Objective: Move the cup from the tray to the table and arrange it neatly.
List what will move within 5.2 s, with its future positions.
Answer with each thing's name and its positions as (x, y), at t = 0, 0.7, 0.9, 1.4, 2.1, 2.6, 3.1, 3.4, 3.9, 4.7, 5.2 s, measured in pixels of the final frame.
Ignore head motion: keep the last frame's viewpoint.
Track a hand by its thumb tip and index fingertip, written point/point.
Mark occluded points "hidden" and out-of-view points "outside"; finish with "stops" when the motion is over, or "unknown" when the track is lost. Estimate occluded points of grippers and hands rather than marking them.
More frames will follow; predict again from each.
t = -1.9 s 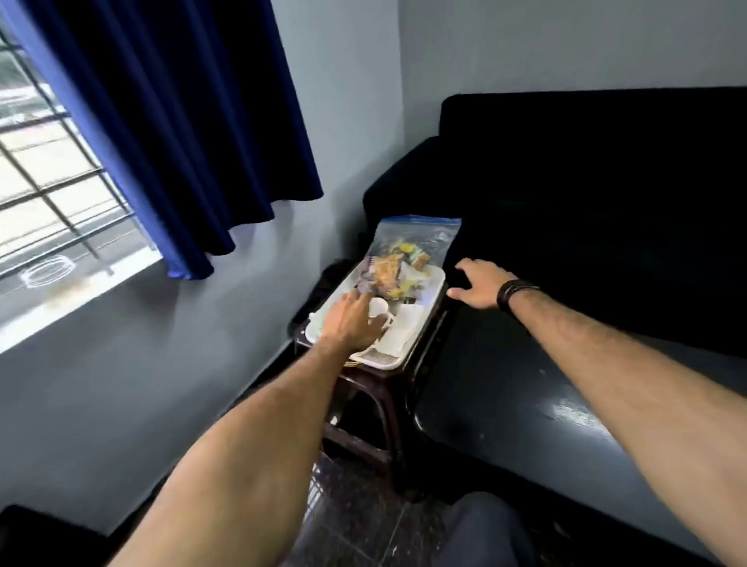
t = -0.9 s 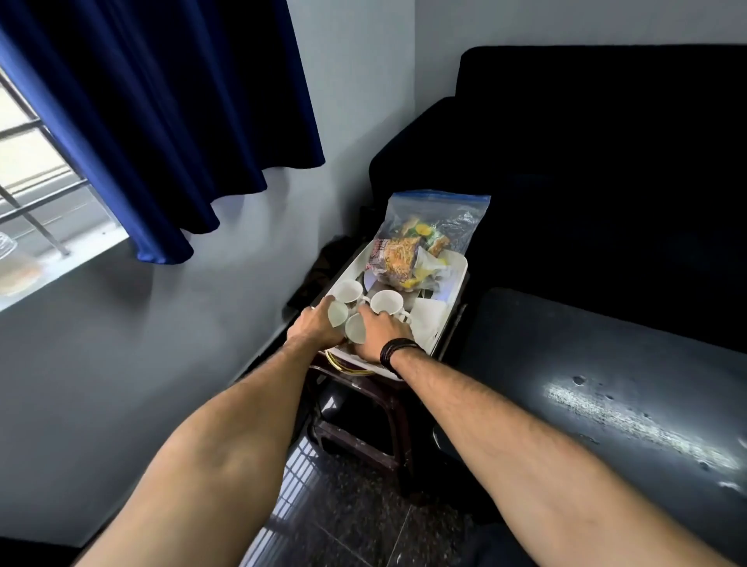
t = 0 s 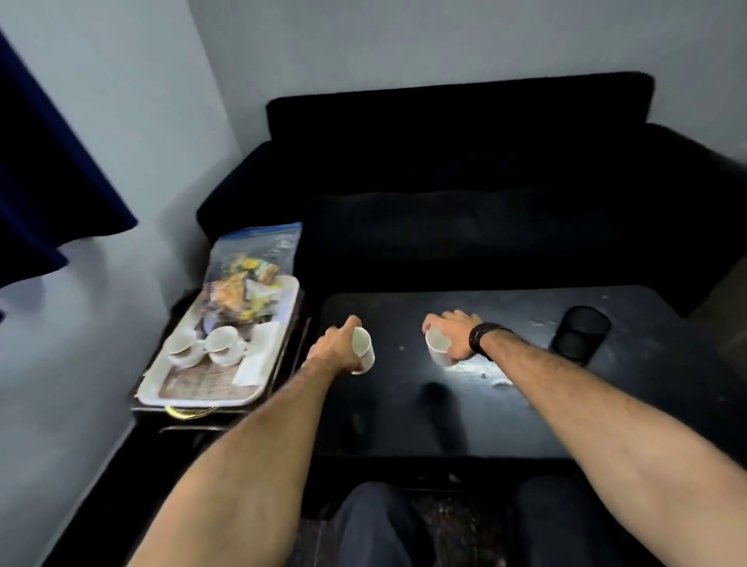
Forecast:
plain white mug: (362, 350) (426, 370) (426, 370) (438, 354) stops
plain white mug: (440, 346) (486, 366) (485, 365) (481, 353) stops
patterned white teacup: (183, 348) (183, 348) (183, 348) (183, 348) (183, 348) (183, 348) (184, 342) (179, 331) (317, 362) (350, 363) (425, 299)
patterned white teacup: (225, 346) (225, 346) (225, 346) (225, 346) (225, 346) (225, 346) (220, 344) (254, 310) (374, 367) (385, 355) (476, 292)
left hand: (362, 363)/(357, 334) (444, 381)/(409, 360) (443, 382)/(420, 372) (449, 369)/(427, 351) (364, 335)/(340, 319) (199, 361)/(165, 359) (203, 351)/(173, 339) (207, 329)/(168, 337) (339, 361)/(311, 359) (366, 364)/(341, 360) (438, 303)/(415, 299)
right hand: (451, 356)/(428, 331) (464, 374)/(503, 343) (470, 372)/(497, 360) (473, 364)/(490, 345) (402, 310)/(415, 292) (224, 357)/(241, 326) (214, 360)/(230, 328) (244, 327)/(258, 295) (377, 381)/(365, 356) (377, 364)/(388, 343) (468, 304)/(471, 279)

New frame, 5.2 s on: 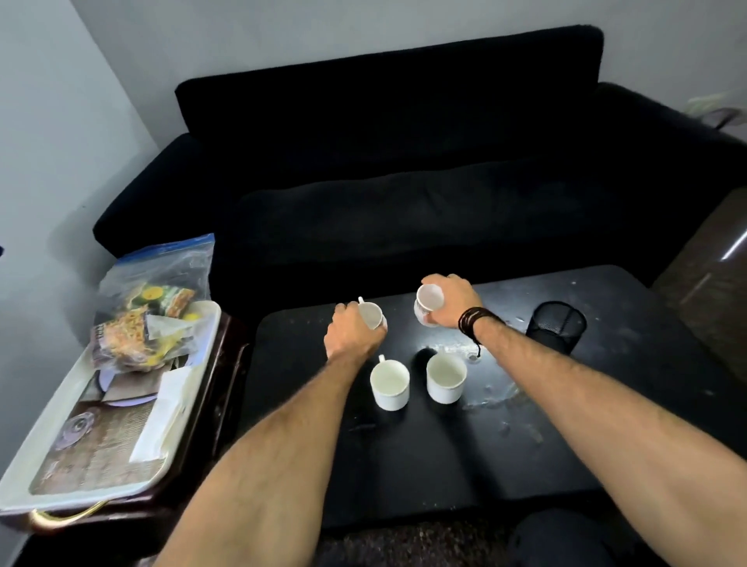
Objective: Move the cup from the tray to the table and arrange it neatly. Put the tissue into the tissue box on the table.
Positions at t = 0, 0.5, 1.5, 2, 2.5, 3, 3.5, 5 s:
patterned white teacup: (370, 317) (393, 335) stops
patterned white teacup: (430, 303) (431, 329) stops
folded white tissue: (162, 415) (162, 415) (162, 415) (162, 415) (160, 413) (197, 354) (445, 343) (612, 290)
folded white tissue: hidden hidden hidden hidden hidden (218, 349) (450, 341) (530, 390)
left hand: (386, 320)/(360, 316) (405, 341)/(384, 332) (245, 360)/(208, 344) (143, 434)/(115, 432) (155, 435)/(116, 431) (147, 418)/(113, 429) (382, 371)/(359, 347) (529, 424)/(497, 384)
right hand: (423, 317)/(424, 284) (422, 338)/(440, 300) (298, 345)/(309, 294) (162, 397)/(191, 364) (169, 400)/(188, 370) (221, 326)/(226, 311) (475, 323)/(473, 311) (624, 278)/(617, 276)

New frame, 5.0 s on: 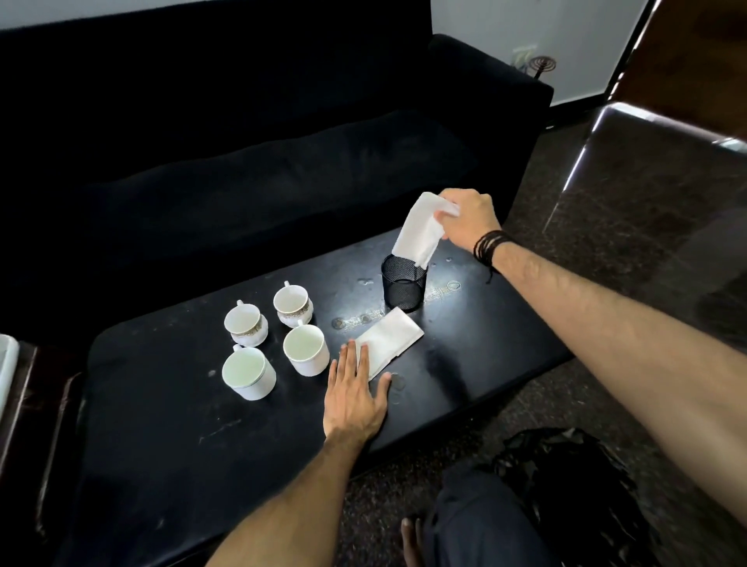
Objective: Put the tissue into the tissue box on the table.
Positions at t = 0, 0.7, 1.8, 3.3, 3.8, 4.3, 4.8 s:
folded white tissue: (423, 229) (404, 259) stops
folded white tissue: (389, 340) (389, 340) (389, 342) (404, 252) (398, 260) stops
left hand: (387, 372)/(360, 342) (385, 372)/(361, 343) (384, 372)/(362, 343) (391, 371)/(356, 342) (389, 372)/(356, 342) (390, 373)/(357, 344) (297, 321)/(260, 285)
right hand: (441, 216)/(436, 215) (412, 255)/(424, 223) (396, 340)/(404, 332) (421, 230)/(405, 226) (395, 264)/(413, 219) (396, 260)/(409, 214) (293, 274)/(299, 221)

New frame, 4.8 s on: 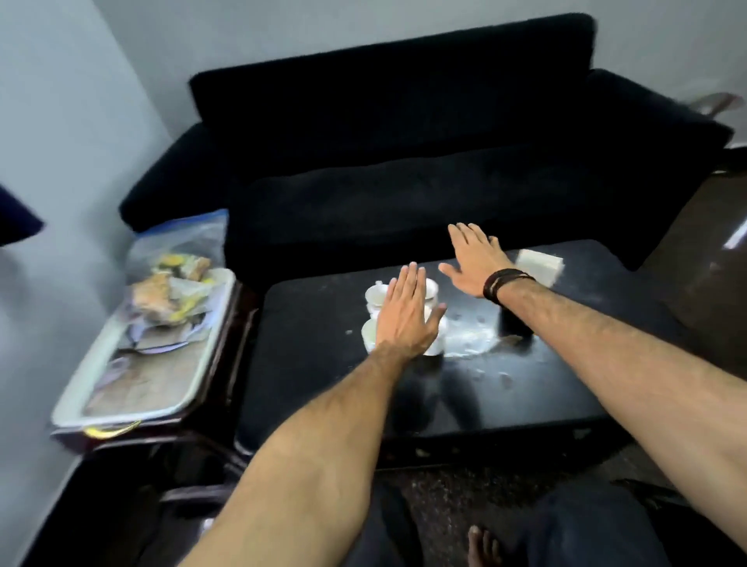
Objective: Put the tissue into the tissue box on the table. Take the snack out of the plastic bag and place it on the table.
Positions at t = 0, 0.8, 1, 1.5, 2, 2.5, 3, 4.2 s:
clear zip bag with blue seal: (175, 270) (175, 270) (175, 270) (171, 270) (150, 269) (228, 242) (256, 322) (270, 338)
green snack packet: (183, 267) (183, 267) (183, 267) (183, 267) (141, 271) hidden hidden hidden
orange and brown snack packet: (153, 295) (153, 295) (153, 295) (153, 295) (136, 311) hidden hidden hidden
left hand: (442, 301)/(417, 268) (204, 347)/(178, 348) (204, 347)/(178, 347) (206, 346)/(176, 345) (206, 346)/(177, 345) (207, 332)/(182, 337) (249, 292)/(236, 311) (254, 309)/(260, 325)
right hand: (444, 264)/(456, 224) (205, 304)/(226, 280) (193, 284)/(234, 264) (167, 273)/(201, 264) (162, 252)/(169, 260) (234, 232)/(239, 239) (278, 346)/(273, 342) (270, 316)/(268, 321)

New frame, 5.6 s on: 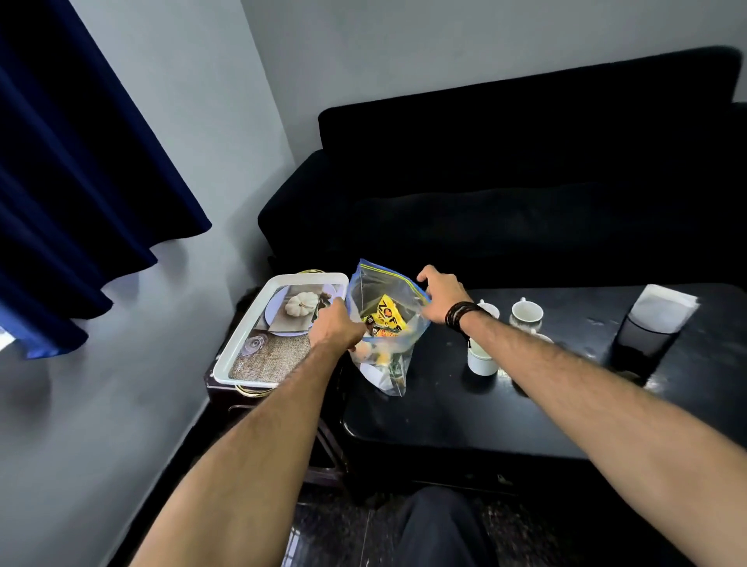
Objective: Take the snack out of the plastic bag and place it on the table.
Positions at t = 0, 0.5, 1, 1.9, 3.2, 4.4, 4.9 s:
clear zip bag with blue seal: (386, 327) (402, 335) (417, 322) (406, 342) (415, 344) (408, 319) (404, 327)
green snack packet: hidden hidden hidden (455, 285) (456, 315) stops
orange and brown snack packet: hidden hidden hidden (381, 340) (381, 340) (455, 324) (443, 360)
left hand: (354, 330)/(344, 316) (375, 321)/(367, 309) (415, 386)/(378, 332) (390, 381)/(380, 370) (387, 378)/(375, 356) (388, 352)/(377, 342) (389, 361)/(378, 350)
right hand: (426, 310)/(423, 281) (399, 319)/(402, 325) (398, 332)/(401, 330) (468, 269)/(471, 272) (400, 328)/(404, 332) (468, 308)/(455, 305) (454, 339)/(452, 334)

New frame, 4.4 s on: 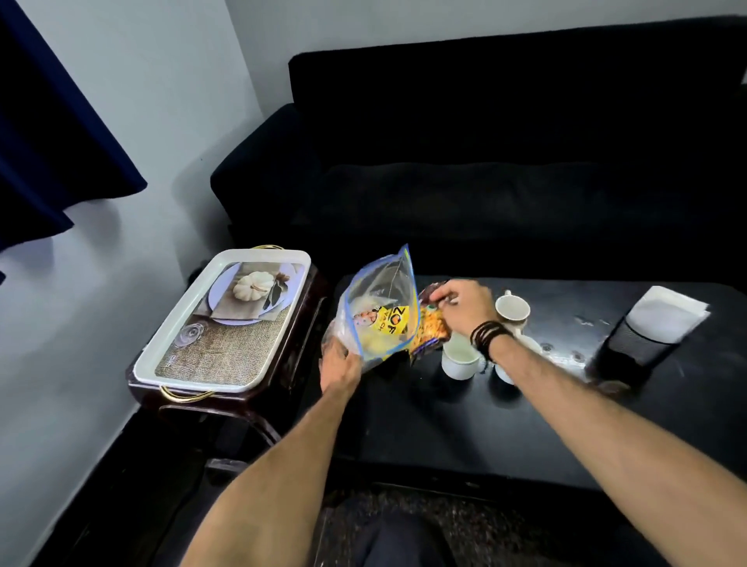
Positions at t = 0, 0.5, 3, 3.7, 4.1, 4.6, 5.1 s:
clear zip bag with blue seal: (377, 310) (372, 318) (392, 289) (278, 261) (311, 272) (361, 265) (413, 257)
orange and brown snack packet: (430, 324) (413, 364) stops
yellow snack packet: (385, 324) (385, 324) (382, 261) (417, 285) (359, 333) (370, 339) (370, 339)
left hand: (350, 349)/(339, 335) (351, 358)/(341, 344) (360, 306)/(344, 298) (242, 304)/(236, 304) (272, 305)/(261, 300) (340, 303)/(330, 278) (431, 258)/(407, 243)
right hand: (447, 304)/(431, 300) (428, 338)/(426, 332) (391, 274)/(399, 265) (426, 276)/(430, 278) (381, 328)/(389, 301) (351, 278)/(377, 240) (431, 254)/(426, 253)

